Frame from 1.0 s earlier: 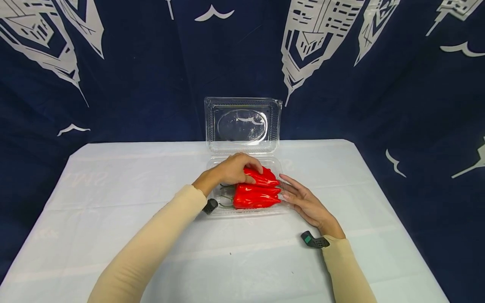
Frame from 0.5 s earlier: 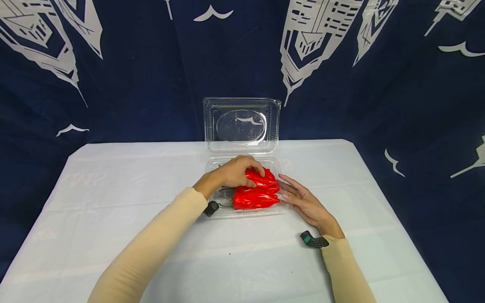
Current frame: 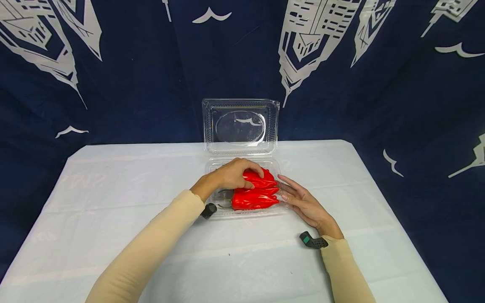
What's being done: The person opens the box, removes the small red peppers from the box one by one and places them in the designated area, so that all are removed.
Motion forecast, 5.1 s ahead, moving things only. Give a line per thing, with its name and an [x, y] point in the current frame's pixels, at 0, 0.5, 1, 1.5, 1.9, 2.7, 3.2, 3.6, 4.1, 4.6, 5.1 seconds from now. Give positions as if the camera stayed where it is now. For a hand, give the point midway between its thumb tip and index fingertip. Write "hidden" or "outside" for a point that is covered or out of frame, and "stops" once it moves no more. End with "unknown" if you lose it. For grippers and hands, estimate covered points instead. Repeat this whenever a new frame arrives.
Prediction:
small red pepper: [254, 178] [252, 176] [245, 172] [231, 167] [215, 165] [189, 160] [175, 170] [176, 179] [183, 183] [185, 187] [187, 188]
left hand: [263, 183] [263, 182] [255, 176] [243, 171] [229, 170] [201, 160] [188, 162] [188, 168] [191, 172] [193, 177] [195, 179]

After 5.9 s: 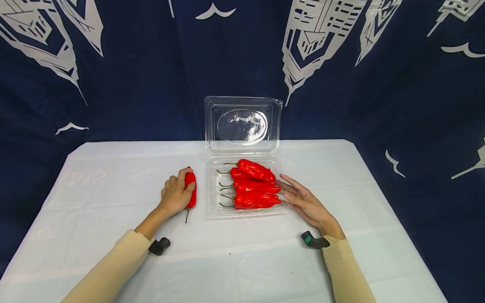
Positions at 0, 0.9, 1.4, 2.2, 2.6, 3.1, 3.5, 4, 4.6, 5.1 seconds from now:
left hand: [197, 176] [198, 177] [198, 176] [197, 161] [220, 165] [248, 178] [255, 195] [258, 202] [263, 204] [258, 202]

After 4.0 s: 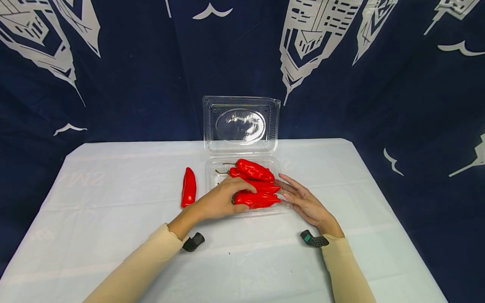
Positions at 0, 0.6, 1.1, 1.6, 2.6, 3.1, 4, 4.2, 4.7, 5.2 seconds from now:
small red pepper: [256, 199] [257, 200] [254, 200] [244, 190] [218, 173] [200, 170] [182, 171] [180, 174] [171, 182] [172, 188]
left hand: [257, 201] [262, 203] [256, 202] [251, 192] [225, 178] [208, 173] [190, 174] [186, 177] [179, 180] [179, 185]

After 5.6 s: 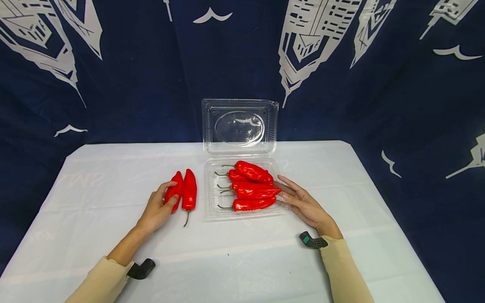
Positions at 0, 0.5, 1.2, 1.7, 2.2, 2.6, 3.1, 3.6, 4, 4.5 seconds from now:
left hand: [181, 190] [181, 190] [183, 190] [181, 189] [177, 184] [185, 172] [205, 165] [230, 162] [245, 175] [255, 188]

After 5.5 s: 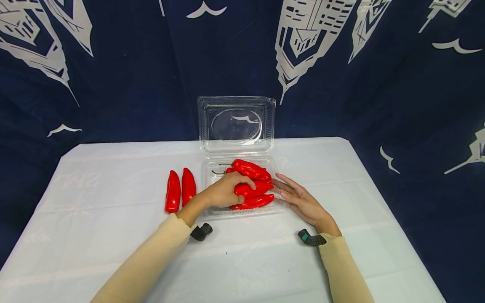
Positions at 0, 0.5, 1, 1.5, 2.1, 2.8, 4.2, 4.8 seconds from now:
small red pepper: [252, 189] [251, 189] [249, 187] [239, 181] [210, 172] [166, 172] [160, 189] [159, 192]
left hand: [254, 195] [256, 196] [253, 193] [247, 184] [222, 175] [178, 166] [167, 182] [166, 183]

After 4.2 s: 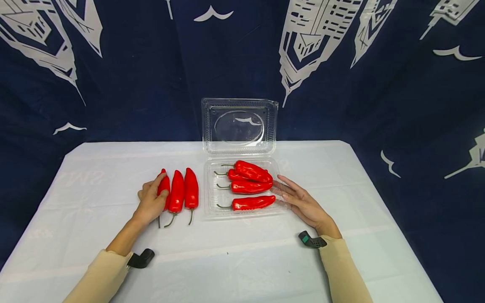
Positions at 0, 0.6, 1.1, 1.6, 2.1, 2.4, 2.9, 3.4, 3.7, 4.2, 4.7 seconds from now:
left hand: [170, 182] [169, 182] [171, 183] [168, 184] [170, 185] [170, 185] [170, 186] [171, 177] [180, 174] [205, 176] [235, 186]

